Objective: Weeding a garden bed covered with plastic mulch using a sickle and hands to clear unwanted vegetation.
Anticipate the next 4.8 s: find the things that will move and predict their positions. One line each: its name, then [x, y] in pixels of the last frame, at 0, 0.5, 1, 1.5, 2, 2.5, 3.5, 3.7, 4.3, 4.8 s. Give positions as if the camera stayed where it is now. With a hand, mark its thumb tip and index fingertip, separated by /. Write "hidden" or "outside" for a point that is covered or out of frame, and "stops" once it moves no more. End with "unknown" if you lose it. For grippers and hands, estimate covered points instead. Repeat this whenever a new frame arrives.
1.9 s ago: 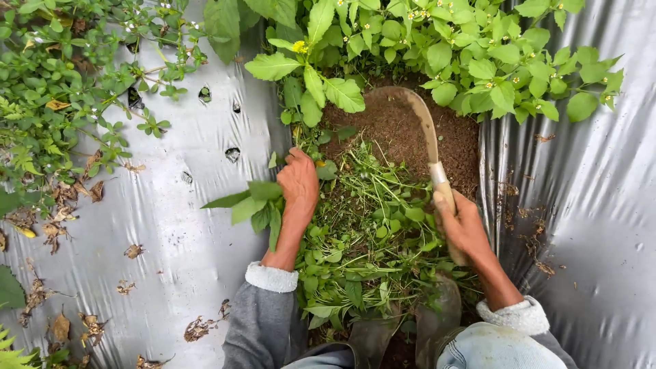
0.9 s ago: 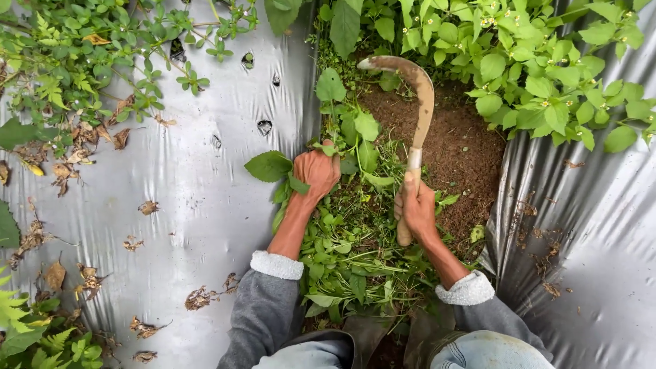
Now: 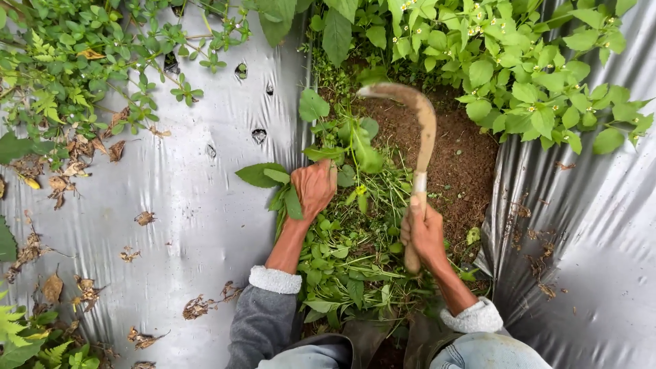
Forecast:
curved sickle with wooden handle: [421, 174] [393, 199] [429, 191] [440, 183] [403, 127] [406, 146] [401, 167] [413, 134] [401, 133] [383, 119]
broad-leaved weed with yellow flower: [323, 166] [328, 201] [346, 204] [346, 204] hidden hidden hidden hidden hidden hidden
left hand: [330, 167]/[325, 181] [352, 226]/[345, 230] [321, 149]/[319, 135] [341, 188]/[341, 190] [352, 148]/[362, 156] [342, 153]/[346, 166] [358, 194]/[346, 187] [351, 193]/[345, 180] [328, 172]/[326, 171] [332, 188]/[329, 178]
right hand: [409, 205]/[402, 221] [403, 219]/[402, 240] [427, 216]/[421, 238] [435, 206]/[431, 230] [407, 150]/[397, 169] [411, 164]/[404, 185] [406, 170]/[400, 194] [411, 155]/[399, 174] [402, 150]/[392, 171] [389, 139]/[378, 160]

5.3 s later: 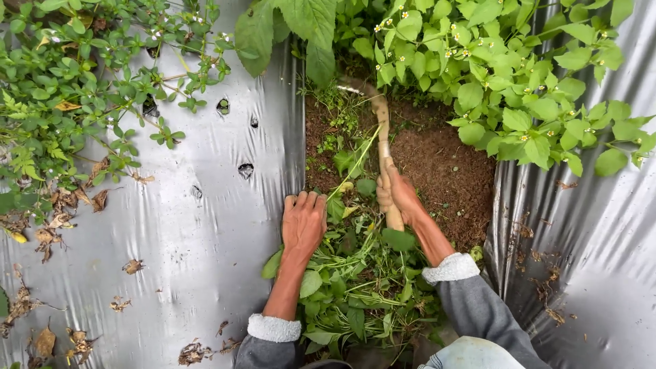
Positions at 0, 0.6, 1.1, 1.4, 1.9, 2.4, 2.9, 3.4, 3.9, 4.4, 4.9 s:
curved sickle with wooden handle: [383, 147] [380, 164] [421, 155] [419, 173] [396, 142] [391, 176] [400, 210] [407, 186] [400, 214] [416, 244] [442, 223]
left hand: [324, 206]/[322, 203] [323, 207]/[322, 203] [323, 208]/[322, 205] [322, 210]/[322, 206] [325, 212]/[324, 207] [323, 210]/[323, 207] [324, 211]/[322, 212] [317, 171]/[313, 156] [340, 219]/[340, 226] [389, 227]/[395, 177] [397, 290]/[393, 260]
right hand: [388, 160]/[380, 183] [389, 177]/[383, 199] [420, 180]/[408, 196] [421, 190]/[413, 211] [397, 164]/[387, 183] [402, 188]/[396, 214] [411, 221]/[407, 246] [411, 206]/[405, 230] [411, 227]/[412, 253] [428, 259]/[430, 283] [440, 251]/[442, 262]

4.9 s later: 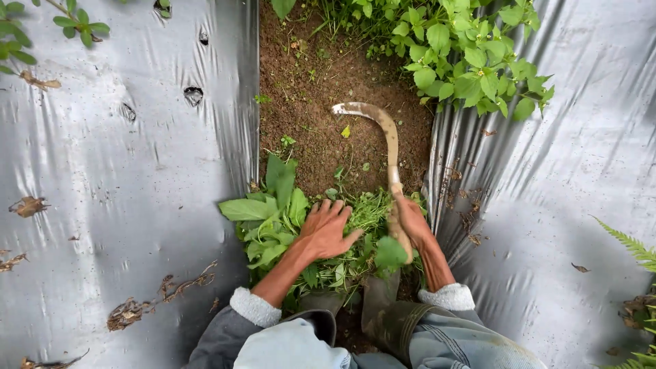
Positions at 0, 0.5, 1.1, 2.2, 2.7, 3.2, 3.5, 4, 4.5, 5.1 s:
curved sickle with wooden handle: [394, 170] [358, 198] [429, 230] [448, 245] [441, 246] [419, 253] [436, 244] [411, 212] [411, 254] [488, 254]
pile of cut green weeds: [323, 234] [319, 230] [332, 228] [343, 243] [344, 225] [348, 241] [346, 242] [332, 227] [356, 215] [350, 201]
left hand: [356, 232]/[349, 207] [298, 177]/[282, 158] [309, 199]/[314, 196] [332, 275]/[367, 227] [330, 235]/[367, 207] [337, 263]/[372, 240] [341, 267]/[374, 250] [324, 245]/[356, 232] [349, 230]/[382, 236] [394, 257]/[439, 239]
right hand: [393, 194]/[391, 206] [368, 215]/[374, 238] [429, 254]/[422, 278] [443, 270]/[432, 276] [432, 270]/[425, 279] [415, 278]/[410, 285] [424, 267]/[420, 279] [407, 237]/[402, 251] [410, 283]/[411, 291] [467, 276]/[460, 289]

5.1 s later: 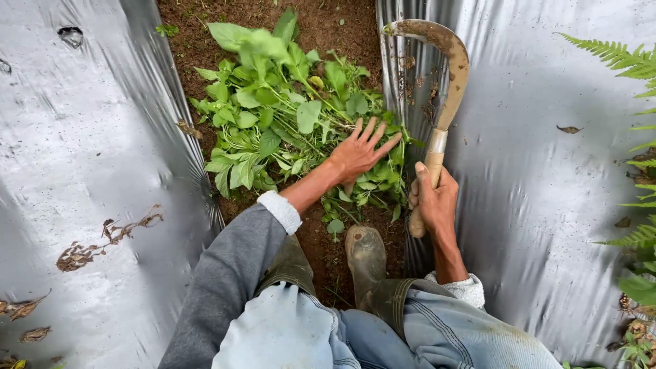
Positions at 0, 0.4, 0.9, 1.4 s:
curved sickle with wooden handle: [440, 132] [413, 140] [374, 115] [362, 165]
pile of cut green weeds: [297, 118] [297, 121] [272, 106] [315, 103]
left hand: [362, 171]/[401, 138] [354, 160]/[354, 160] [266, 159]/[222, 163] [314, 143]/[278, 118]
right hand: [418, 163]/[415, 180] [398, 168]/[398, 185] [371, 139]/[362, 156] [361, 183]/[364, 201]

